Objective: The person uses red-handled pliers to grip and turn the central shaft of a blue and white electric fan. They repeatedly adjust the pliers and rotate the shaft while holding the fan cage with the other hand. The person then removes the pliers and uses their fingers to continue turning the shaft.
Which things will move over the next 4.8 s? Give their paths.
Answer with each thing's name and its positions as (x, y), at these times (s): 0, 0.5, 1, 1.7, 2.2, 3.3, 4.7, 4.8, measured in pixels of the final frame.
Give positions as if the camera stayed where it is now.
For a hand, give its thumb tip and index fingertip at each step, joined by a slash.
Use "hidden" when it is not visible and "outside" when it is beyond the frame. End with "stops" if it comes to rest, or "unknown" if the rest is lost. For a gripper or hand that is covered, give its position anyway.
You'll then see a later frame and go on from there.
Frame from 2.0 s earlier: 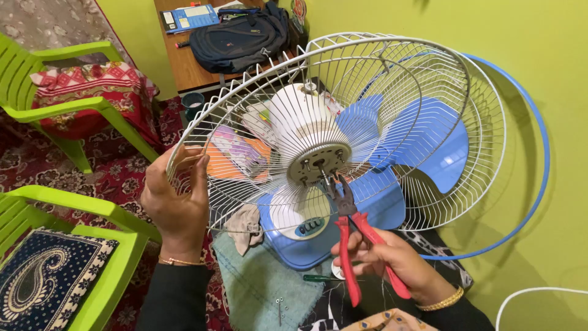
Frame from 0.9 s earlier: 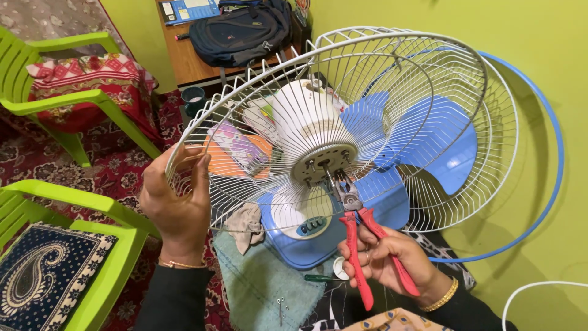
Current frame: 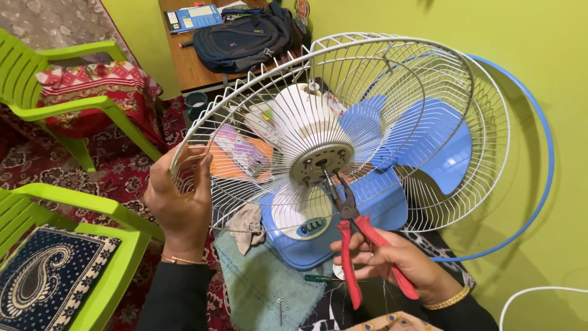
right hand: (369, 258)/(351, 247) (377, 245)/(361, 238) (374, 246)/(359, 234) (382, 245)/(371, 234) (381, 244)/(376, 237) (383, 242)/(362, 229) (375, 252)/(352, 239) (371, 253)/(351, 241)

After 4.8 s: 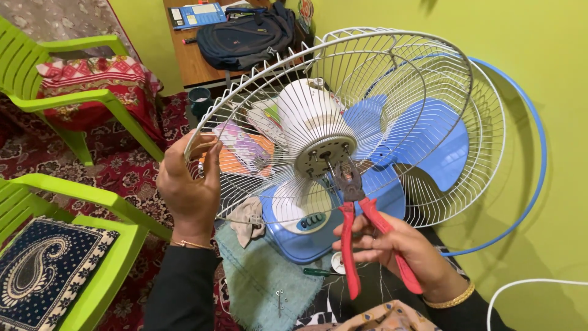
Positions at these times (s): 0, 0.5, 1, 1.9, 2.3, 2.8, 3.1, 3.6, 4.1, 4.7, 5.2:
right hand: (371, 239)/(351, 229) (382, 224)/(362, 215) (410, 212)/(374, 189) (389, 218)/(363, 213) (395, 212)/(365, 211) (405, 209)/(369, 190) (387, 227)/(358, 220) (382, 210)/(361, 213) (399, 212)/(371, 201) (382, 251)/(367, 230) (400, 237)/(369, 215)

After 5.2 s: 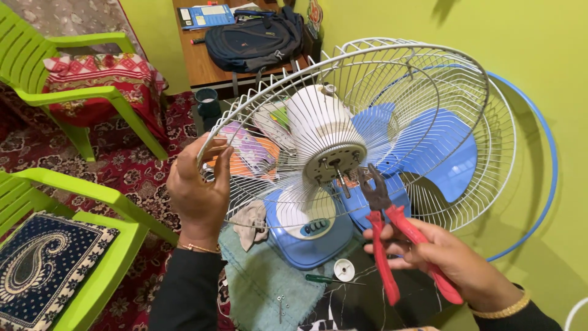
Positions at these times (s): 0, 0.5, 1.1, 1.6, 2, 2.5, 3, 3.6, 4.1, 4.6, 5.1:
right hand: (410, 249)/(379, 225) (400, 227)/(377, 212) (411, 217)/(372, 204) (395, 239)/(367, 220) (400, 229)/(369, 207) (397, 220)/(372, 208) (397, 218)/(372, 214) (386, 240)/(359, 218) (399, 227)/(369, 208) (397, 227)/(365, 204) (395, 224)/(373, 218)

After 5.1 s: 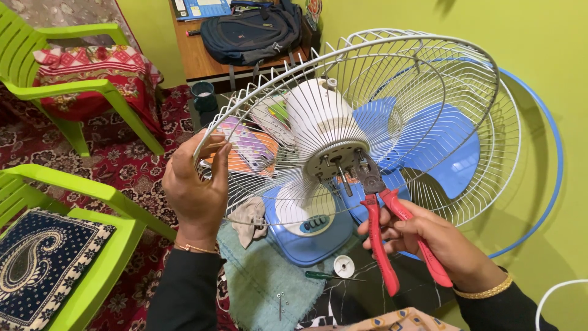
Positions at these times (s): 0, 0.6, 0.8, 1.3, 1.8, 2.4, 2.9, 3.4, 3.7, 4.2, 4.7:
right hand: (398, 221)/(375, 215) (394, 219)/(363, 205) (403, 214)/(389, 216) (391, 271)/(360, 226) (402, 248)/(364, 203) (405, 238)/(367, 205) (403, 234)/(382, 214) (397, 242)/(363, 205) (396, 235)/(364, 203) (397, 238)/(367, 210) (405, 233)/(394, 221)

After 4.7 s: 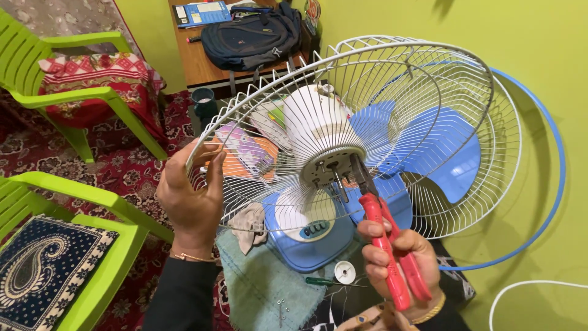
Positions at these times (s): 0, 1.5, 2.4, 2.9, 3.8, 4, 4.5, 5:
right hand: (400, 240)/(389, 228) (390, 240)/(375, 225) (398, 243)/(387, 230) (393, 257)/(358, 217) (388, 244)/(367, 224) (389, 242)/(363, 220) (400, 242)/(367, 215) (408, 240)/(396, 228)

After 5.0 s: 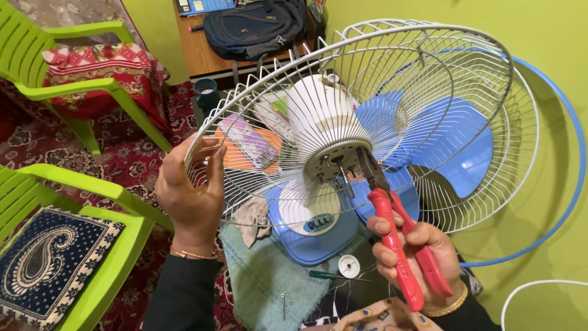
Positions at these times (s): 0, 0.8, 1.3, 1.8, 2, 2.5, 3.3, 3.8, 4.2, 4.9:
blue and white table fan with wire cage: (337, 154) (337, 161) (331, 168) (320, 171) (318, 171) (314, 171) (316, 168) stops
right hand: (415, 237)/(402, 224) (405, 272)/(397, 234) (358, 288)/(332, 258) (361, 265)/(339, 237) (360, 254)/(340, 233) (367, 253)/(336, 224) (350, 260)/(332, 233) (360, 251)/(343, 232) (373, 250)/(340, 221) (352, 263)/(333, 237)

